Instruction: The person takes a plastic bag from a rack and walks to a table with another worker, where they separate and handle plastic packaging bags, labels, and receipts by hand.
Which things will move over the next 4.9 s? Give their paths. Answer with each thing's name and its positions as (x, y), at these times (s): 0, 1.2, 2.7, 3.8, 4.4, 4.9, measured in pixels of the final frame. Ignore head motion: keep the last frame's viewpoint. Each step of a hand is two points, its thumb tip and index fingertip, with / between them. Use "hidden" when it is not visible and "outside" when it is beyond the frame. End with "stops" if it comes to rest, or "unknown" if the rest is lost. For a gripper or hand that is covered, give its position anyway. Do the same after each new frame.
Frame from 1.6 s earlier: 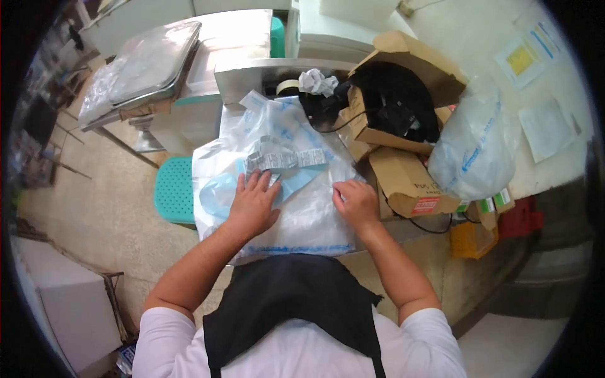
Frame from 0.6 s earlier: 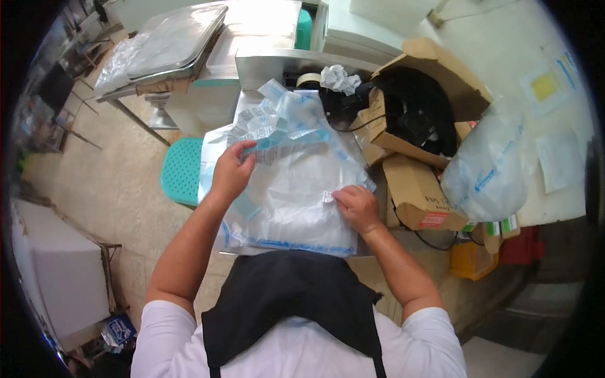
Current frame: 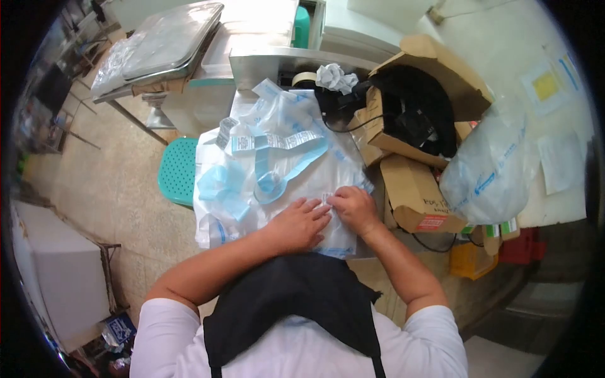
single clear plastic bag: (298, 194) (298, 194) (348, 219) (391, 174) (402, 158) (429, 184)
small white printed label: (326, 198) (339, 188) hidden hidden hidden hidden
left hand: (319, 237)/(328, 215) (320, 242)/(328, 206) (396, 278)/(388, 266) (338, 123)/(343, 134) (364, 113)/(372, 118) (429, 182)/(428, 178)
right hand: (337, 206)/(332, 201) (358, 186)/(363, 180) (385, 217)/(380, 220) (482, 162)/(469, 155) (481, 156)/(469, 147) (442, 196)/(451, 159)

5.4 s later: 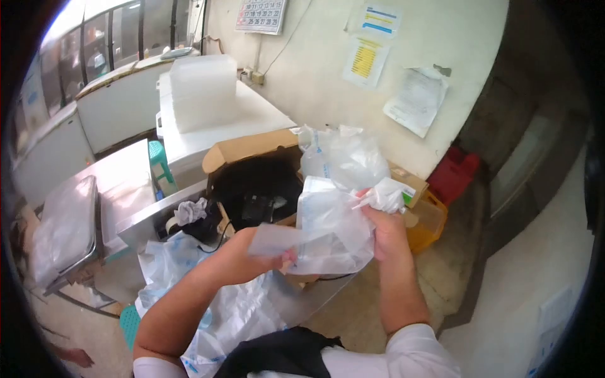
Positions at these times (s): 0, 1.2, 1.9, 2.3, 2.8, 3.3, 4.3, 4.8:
strip of labels on blue backing: (182, 305) (182, 305) (182, 305) (174, 300) (177, 292) (182, 298) (187, 294) (193, 304)
stuffed plastic bag with blue print: (346, 161) (342, 188) (323, 193) stops
left hand: (287, 259)/(298, 240) (296, 168)/(306, 159) (168, 315)/(164, 303) (150, 326)/(141, 315) (183, 319)/(181, 294) (191, 316)/(190, 318) (217, 349)/(217, 347) (178, 302)/(185, 293)
right hand: (360, 208)/(358, 193) (331, 133)/(337, 150) (230, 325)/(227, 318) (221, 326)/(215, 320) (221, 301)/(223, 299) (203, 264)/(209, 242) (207, 293)/(200, 301) (206, 298)/(200, 295)

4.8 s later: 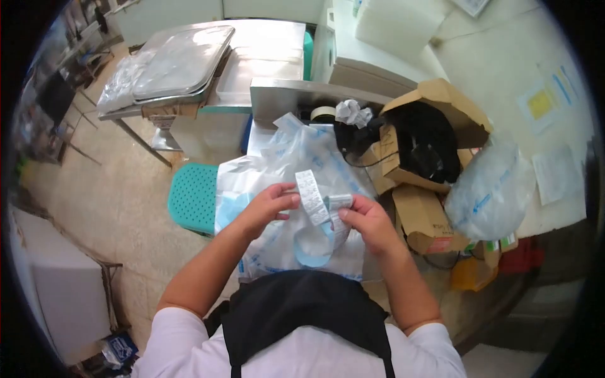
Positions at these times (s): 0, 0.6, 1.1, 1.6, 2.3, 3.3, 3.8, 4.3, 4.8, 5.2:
strip of labels on blue backing: (318, 210) (350, 126) (275, 199) (314, 190) (316, 188) (320, 191) (330, 196) (332, 203) stops
small white printed label: hidden hidden hidden hidden (315, 215) (364, 183) (359, 224) (348, 226) (343, 232) (343, 233)
left hand: (297, 196)/(298, 189) (288, 259)/(306, 248) (285, 168)/(304, 170) (305, 229)/(308, 217) (306, 229)/(310, 220) (289, 223)/(295, 209) (300, 227)/(318, 211) (312, 253)/(315, 230) stops
right hand: (341, 213)/(332, 205) (427, 28)/(395, 17) (320, 189)/(317, 205) (311, 210)/(310, 218) (321, 224)/(322, 216) (371, 186)/(370, 185) (361, 226)/(360, 223) (346, 225)/(347, 221) (347, 239)/(345, 234) (348, 246)/(343, 239)

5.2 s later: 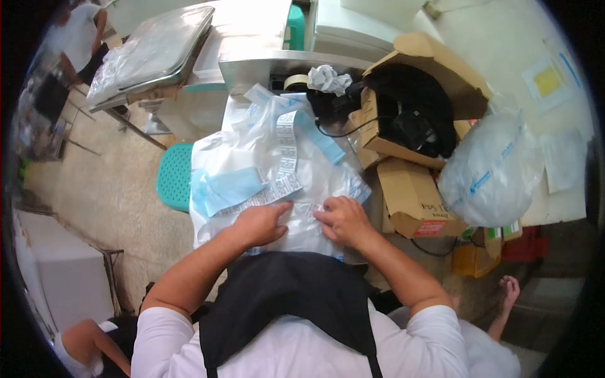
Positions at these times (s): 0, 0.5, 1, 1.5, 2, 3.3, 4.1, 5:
stuffed plastic bag with blue print: (491, 168) (491, 168) (491, 168) (491, 168) (515, 190) (380, 100) (288, 116) (220, 104)
left hand: (284, 230)/(288, 206) (282, 231)/(286, 206) (281, 227)/(284, 204) (261, 207)/(256, 169) (263, 180)/(255, 139) (287, 113)/outside (241, 67)/(251, 29) (149, 44)/(154, 30)
right hand: (324, 225)/(319, 217) (320, 222)/(315, 210) (327, 205)/(335, 191) (327, 202)/(331, 196) (494, 240)/(517, 246) (477, 129)/(474, 116) (332, 102)/(331, 92) (342, 220)/(354, 213)

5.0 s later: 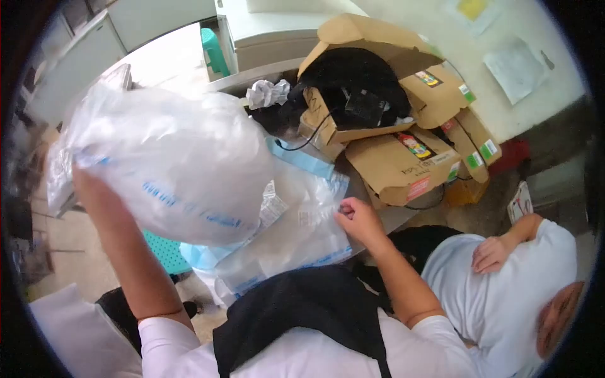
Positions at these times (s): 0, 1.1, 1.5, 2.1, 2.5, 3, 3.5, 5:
strip of labels on blue backing: (270, 203) (240, 217) (241, 227) (226, 263) (250, 340) (264, 369) outside (224, 375)
pack of clear bags with blue print: (288, 227) (229, 217) (229, 215) (209, 253) (227, 328) (236, 362) (202, 370) outside
stuffed plastic bag with blue print: (175, 163) (205, 295) (204, 288) (204, 312) (236, 363) outside outside outside
left hand: (84, 143)/(81, 124) (223, 246)/(202, 233) (231, 244)/(216, 227) (229, 281)/(216, 259) (255, 354)/(237, 335) outside/(251, 372) outside outside
right hand: (335, 217)/(342, 205) (254, 228)/(260, 204) (258, 219)/(256, 202) (229, 289)/(221, 268) (264, 357)/(254, 344) outside/(270, 374) outside outside

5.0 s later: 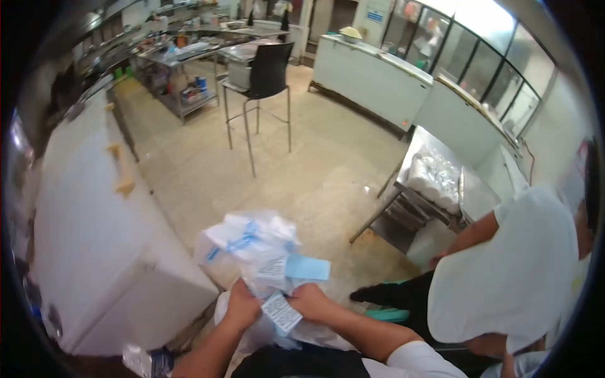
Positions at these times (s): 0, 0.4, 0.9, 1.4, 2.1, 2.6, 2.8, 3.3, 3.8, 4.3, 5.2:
strip of labels on blue backing: (286, 283) (261, 209) (341, 132) (352, 100) (411, 105) (428, 109) (434, 107) (441, 108) (421, 85) (423, 63) (419, 80)
pack of clear bags with blue print: (255, 253) (239, 181) (330, 111) (348, 85) (413, 99) (428, 104) (437, 104) (442, 104) (416, 79) (420, 59) (417, 79)
stuffed plastic bag with blue print: (253, 326) (293, 258) (310, 141) (356, 117) (400, 104) (413, 100) (418, 99) (425, 101) (410, 82) (410, 60) (402, 59)
left hand: (274, 294)/(265, 274) (259, 216)/(251, 205) (329, 132)/(331, 126) (352, 102)/(351, 99) (409, 102)/(411, 103) (425, 103)/(427, 106) (430, 102)/(433, 106) (438, 104)/(440, 107) (418, 81)/(416, 81) (419, 58)/(419, 58) (404, 47)/(400, 48)
right hand: (279, 304)/(278, 299) (265, 217)/(261, 208) (329, 136)/(330, 134) (354, 101)/(353, 99) (406, 105)/(408, 108) (422, 108)/(424, 112) (428, 105)/(431, 109) (437, 105)/(439, 108) (418, 86)/(417, 87) (421, 62)/(422, 63) (421, 77)/(423, 80)

